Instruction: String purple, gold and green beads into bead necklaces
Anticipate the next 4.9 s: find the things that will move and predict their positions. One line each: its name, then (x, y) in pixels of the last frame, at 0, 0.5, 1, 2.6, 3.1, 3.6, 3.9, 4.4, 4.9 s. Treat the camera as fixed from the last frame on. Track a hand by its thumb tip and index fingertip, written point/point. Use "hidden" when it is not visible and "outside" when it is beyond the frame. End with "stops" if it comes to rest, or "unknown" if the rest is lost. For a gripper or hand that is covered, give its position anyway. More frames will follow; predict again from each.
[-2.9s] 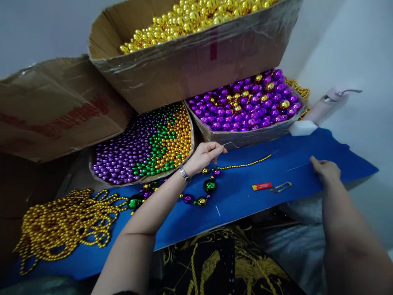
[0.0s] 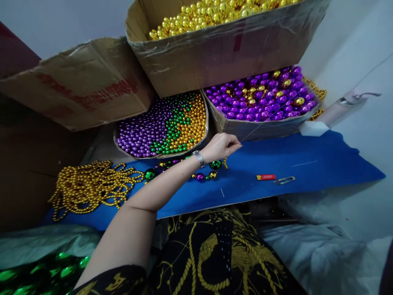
purple, gold and green bead necklace: (203, 172) (200, 172) (199, 169) (201, 171) (195, 171) (180, 169) (180, 168) (180, 168) (185, 170)
left hand: (241, 146)/(239, 149) (230, 149)/(228, 152) (223, 139)/(225, 144) unknown

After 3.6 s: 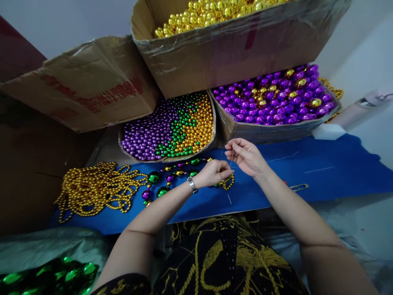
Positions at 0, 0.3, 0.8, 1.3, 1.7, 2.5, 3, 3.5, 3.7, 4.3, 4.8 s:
purple, gold and green bead necklace: (187, 176) (187, 175) (188, 176) (192, 178) (193, 176) (194, 174) (193, 175) (194, 175) (195, 175) (196, 176) (189, 176)
left hand: (235, 172)/(228, 177) (231, 163)/(225, 169) (233, 155)/(233, 161) unknown
right hand: (231, 145)/(228, 144) (242, 140)/(239, 137) (225, 136)/(222, 132) (191, 164)/(183, 159) (232, 160)/(229, 161) (235, 159)/(234, 162) (237, 160)/(239, 164) (235, 158)/(229, 160) (230, 166)/(222, 168) (230, 168)/(232, 173) (246, 147)/(245, 154)

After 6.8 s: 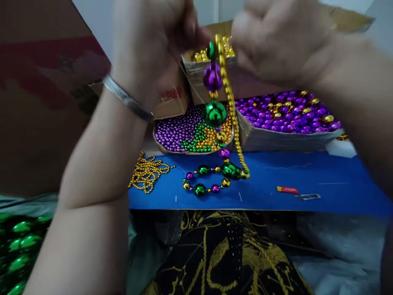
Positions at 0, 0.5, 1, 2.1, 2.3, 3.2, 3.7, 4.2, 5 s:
purple, gold and green bead necklace: (220, 135) (234, 170) (236, 170) (234, 175) (232, 178) (227, 179) (224, 178) stops
left hand: outside/(180, 18) (238, 134)/(235, 141) (233, 130)/(231, 139) (239, 148)/(238, 155) (241, 152)/(237, 158) (236, 167)/(234, 171) (227, 160)/(225, 166) (226, 159)/(222, 159) (221, 165)/(227, 162)
right hand: (274, 4)/(257, 57) (242, 143)/(249, 145) (247, 154)/(249, 147) (245, 159)/(241, 156) (242, 157)/(237, 157) (241, 165)/(236, 168) (239, 157)/(240, 160) (229, 159)/(229, 163) (228, 160)/(228, 166)

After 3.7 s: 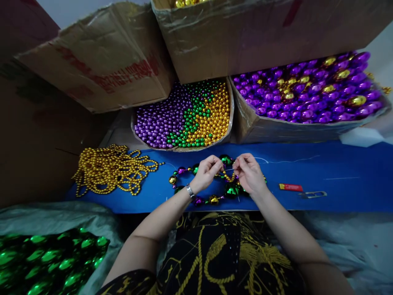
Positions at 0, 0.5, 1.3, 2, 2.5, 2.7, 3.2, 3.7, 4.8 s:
left hand: (223, 162)/(221, 167) (221, 160)/(217, 158) (216, 167)/(223, 162) (207, 158)/(205, 165) (214, 155)/(216, 158) (226, 160)/(225, 161) (217, 157)/(217, 161) (216, 157)/(216, 161) (213, 156)/(215, 158)
right hand: (239, 158)/(239, 160) (226, 160)/(226, 163) (224, 161)/(225, 166) (244, 146)/(243, 158) (238, 158)/(236, 161) (222, 154)/(221, 155) (221, 160)/(215, 154) (224, 160)/(218, 155) (226, 158)/(226, 160)

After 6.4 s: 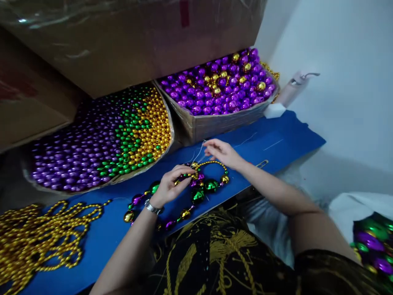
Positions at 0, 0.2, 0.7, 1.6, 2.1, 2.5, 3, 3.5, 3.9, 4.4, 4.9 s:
red lighter: (240, 169) (240, 169) (240, 169) (240, 169) (240, 169) (240, 169) (240, 169) (240, 169) (240, 169) (187, 168) (186, 166)
small metal thread snips: (262, 165) (262, 165) (262, 165) (262, 165) (259, 164) (218, 160) (194, 167) (256, 154) (259, 156) (262, 157) (262, 157)
left hand: (190, 180)/(194, 173) (188, 177)/(190, 168) (186, 175)/(186, 164) (188, 176)/(187, 162) (187, 177)/(185, 163) (190, 178)/(189, 162) (188, 179)/(189, 163) (185, 177)/(182, 161) (188, 176)/(184, 160) (192, 179)/(190, 159) (191, 180)/(188, 157)
right hand: (208, 147)/(205, 148) (254, 147)/(249, 146) (262, 154)/(257, 150) (252, 155)/(249, 156) (265, 166)/(261, 164) (223, 163)/(217, 162) (194, 171)/(193, 176) (255, 156)/(257, 153) (244, 170)/(239, 165) (196, 164)/(201, 167) (193, 165)/(200, 167)

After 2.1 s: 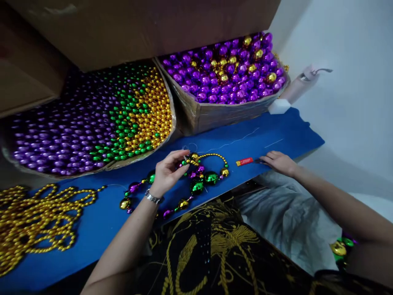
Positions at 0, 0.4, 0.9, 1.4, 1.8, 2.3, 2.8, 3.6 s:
red lighter: (245, 161) (245, 161) (245, 161) (245, 161) (244, 163) (200, 157) (198, 156) hidden
small metal thread snips: (261, 161) (224, 153) (199, 157) (259, 150) (262, 152) (264, 154) stops
left hand: (191, 167)/(190, 153) (194, 168)/(194, 152) (193, 169)/(194, 153) (189, 167)/(187, 151) (192, 167)/(190, 149) (197, 170)/(196, 149) (196, 171)/(195, 147) (197, 146)/(189, 109)
right hand: (268, 162)/(263, 161) (229, 156)/(222, 155) (199, 162)/(197, 167) (259, 152)/(261, 149) (247, 165)/(241, 160) (201, 155)/(206, 158) (198, 155)/(204, 158) (231, 156)/(229, 149)

